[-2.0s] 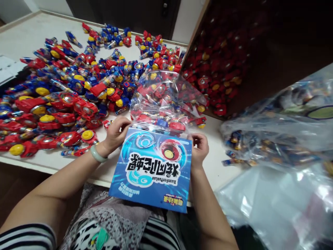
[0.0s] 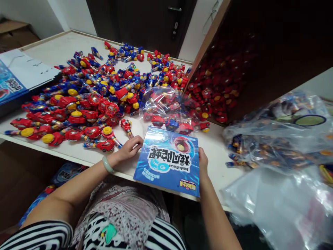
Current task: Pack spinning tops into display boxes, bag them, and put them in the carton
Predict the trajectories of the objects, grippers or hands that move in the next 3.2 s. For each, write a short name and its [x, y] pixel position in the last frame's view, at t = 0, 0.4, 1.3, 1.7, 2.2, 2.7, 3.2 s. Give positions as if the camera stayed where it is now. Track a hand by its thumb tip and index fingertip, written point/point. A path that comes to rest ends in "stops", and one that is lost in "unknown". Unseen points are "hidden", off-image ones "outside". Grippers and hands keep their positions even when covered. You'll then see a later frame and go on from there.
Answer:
blue display box filled with spinning tops: [169, 158] [169, 158] [165, 156] [165, 156] [165, 156] [165, 156] [167, 151]
clear plastic bag: [168, 118] [174, 126] [167, 139] [165, 150] [164, 159] [161, 172] [162, 168]
left hand: [141, 144]/[142, 146] [141, 144]/[142, 146] [138, 154]/[137, 155] [127, 172]/[129, 173] [129, 168]/[129, 169] [129, 183]/[129, 182] [128, 177]/[128, 177]
right hand: [191, 153]/[191, 150] [193, 173]/[193, 170] [187, 176]/[184, 173] [187, 189]/[182, 188] [183, 190]/[181, 186] [173, 197]/[179, 191] [180, 194]/[176, 192]

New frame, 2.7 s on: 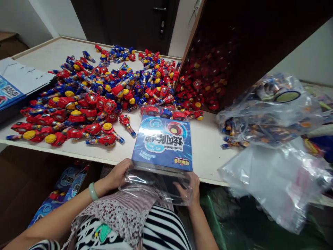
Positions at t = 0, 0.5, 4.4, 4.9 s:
blue display box filled with spinning tops: [164, 142] [166, 137] [160, 151] [160, 151]
clear plastic bag: [162, 158] [163, 153] [155, 155] [159, 165]
left hand: [133, 171]/[133, 170] [133, 163]/[132, 164] [106, 161]/[107, 158] [84, 184]/[94, 169]
right hand: [176, 180]/[180, 174] [182, 175]/[178, 174] [183, 217]/[188, 198] outside/[199, 242]

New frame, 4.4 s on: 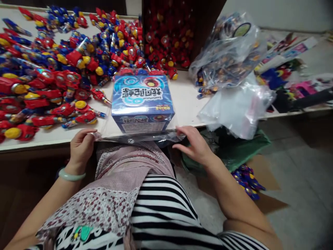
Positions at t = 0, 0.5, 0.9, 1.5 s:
clear plastic bag: [142, 113] [147, 121] [147, 116] [146, 114]
left hand: [95, 132]/[95, 131] [79, 154]/[85, 142] [106, 140]/[115, 133] [106, 142]/[106, 126]
right hand: [175, 148]/[176, 132] [195, 160]/[190, 160] [183, 135]/[172, 138] [175, 145]/[172, 134]

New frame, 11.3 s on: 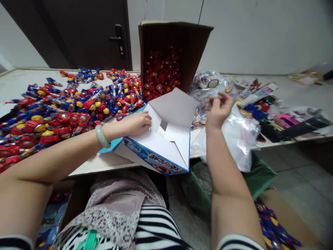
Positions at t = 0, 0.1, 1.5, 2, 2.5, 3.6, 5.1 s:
blue and white folding display box: [159, 138] [158, 136] hidden [132, 120] [139, 122] [134, 130] [132, 130]
red spinning top with yellow cap: hidden hidden [82, 149] [82, 149] [82, 149] [82, 149] [126, 114]
right hand: [203, 100]/[195, 96] [185, 103]/[183, 97] unknown

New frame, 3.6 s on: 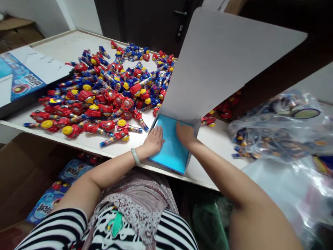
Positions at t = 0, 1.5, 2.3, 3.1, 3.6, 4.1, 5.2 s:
red spinning top with yellow cap: [120, 135] [171, 115] [167, 117] stops
red spinning top with yellow cap: [123, 125] [126, 128] [129, 122] [166, 131] stops
red spinning top with yellow cap: [126, 115] [126, 115] hidden [124, 114] [158, 128] [176, 142] [162, 143]
red spinning top with blue-tipped handle: [138, 116] [138, 116] [138, 116] [138, 116] [138, 116] [138, 116] [176, 158]
left hand: [164, 139]/[163, 130] [125, 129]/[126, 123] [128, 125]/[136, 118] [122, 110]/[122, 108] [145, 136]/[151, 144] [145, 126]/[144, 123] [135, 140]/[138, 141]

